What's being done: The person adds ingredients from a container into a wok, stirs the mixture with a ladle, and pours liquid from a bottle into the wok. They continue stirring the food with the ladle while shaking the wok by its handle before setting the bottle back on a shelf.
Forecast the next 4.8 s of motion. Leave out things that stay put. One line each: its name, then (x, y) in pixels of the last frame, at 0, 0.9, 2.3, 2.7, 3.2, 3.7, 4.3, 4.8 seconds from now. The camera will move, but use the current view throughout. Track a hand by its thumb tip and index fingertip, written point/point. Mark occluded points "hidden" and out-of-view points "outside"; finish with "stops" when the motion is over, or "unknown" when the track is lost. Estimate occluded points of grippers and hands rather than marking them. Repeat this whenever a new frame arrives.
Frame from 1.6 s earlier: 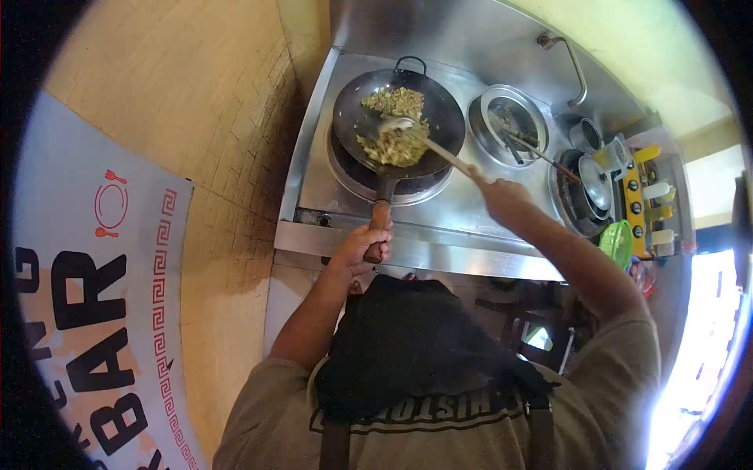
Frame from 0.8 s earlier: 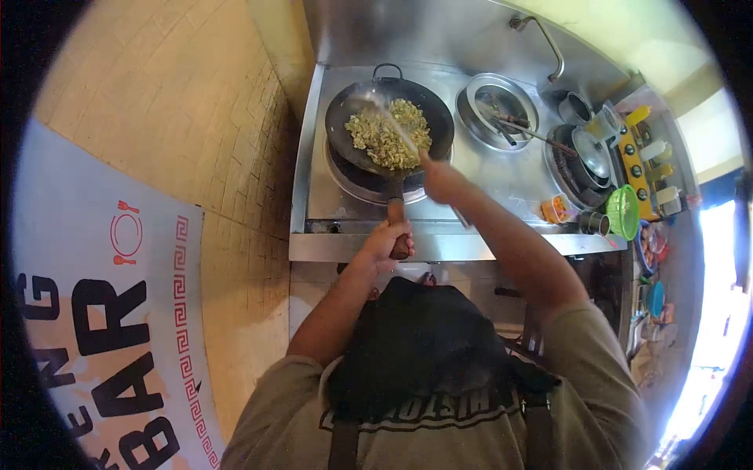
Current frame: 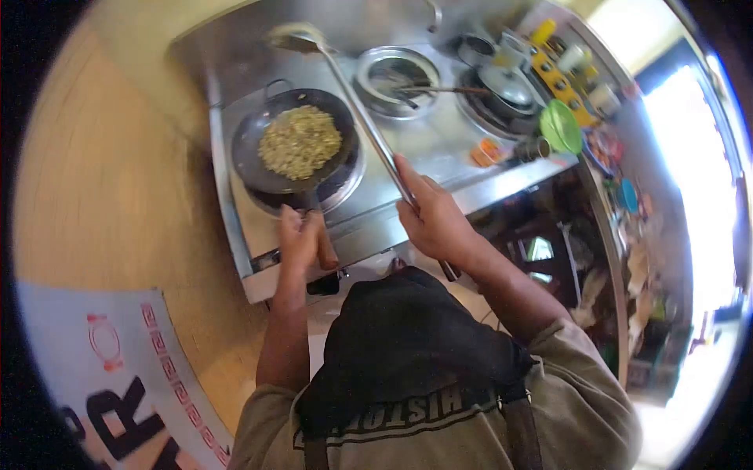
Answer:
long steel ladle: (356, 112) (338, 177) (323, 151) (328, 157) (349, 168) hidden hidden hidden
left hand: (314, 217)/(309, 213) (329, 221)/(332, 229) (311, 231)/(331, 226) (343, 284)/(359, 287) (369, 267)/(369, 272) (450, 286)/(445, 292) (537, 298)/(532, 302) (512, 316)/(506, 319)
right hand: (407, 207)/(404, 156) (403, 209)/(383, 183) (384, 185)/(369, 163) (392, 196)/(375, 172) (371, 222)/(363, 205) (615, 309)/(616, 309) (662, 310)/(664, 310) (664, 311)/(664, 312)

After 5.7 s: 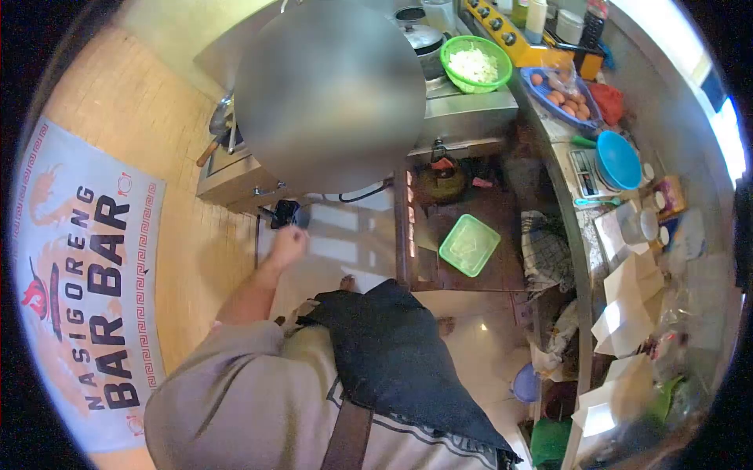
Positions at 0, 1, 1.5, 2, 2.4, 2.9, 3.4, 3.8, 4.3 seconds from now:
long steel ladle: (233, 127) (193, 119) (182, 122) (178, 121) (183, 124) (196, 118) (195, 120) (199, 118) (205, 85)
small metal spoon: hidden (196, 133) (201, 122) (205, 114) (208, 108) (248, 121) (294, 138) (303, 135) (303, 135)
left hand: (304, 234)/(300, 239) (191, 144)/(195, 143) (174, 160)/(178, 151) (168, 162)/(175, 151) (175, 163)/(178, 154) (179, 161)/(180, 152) (186, 157)/(185, 155) (203, 156)/(202, 154) (211, 130)/(225, 126)
right hand: (663, 383)/(662, 379) (187, 135)/(187, 142) (245, 99)/(247, 99) (238, 104)/(244, 103) (208, 98)/(209, 97) (162, 88)/(161, 91) (296, 132)/(297, 132) (258, 132)/(269, 123) (211, 100)/(208, 87)

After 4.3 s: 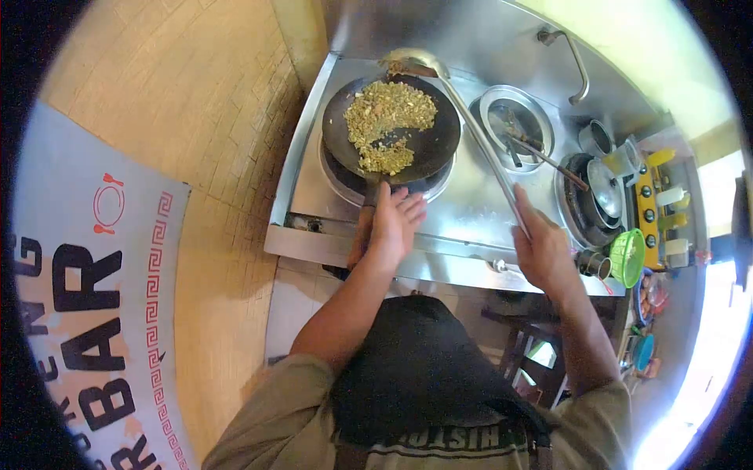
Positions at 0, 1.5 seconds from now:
long steel ladle: (473, 129) (463, 153)
left hand: (381, 187)/(409, 191) (381, 230)/(378, 236)
right hand: (521, 231)/(521, 183) (539, 214)/(515, 177)

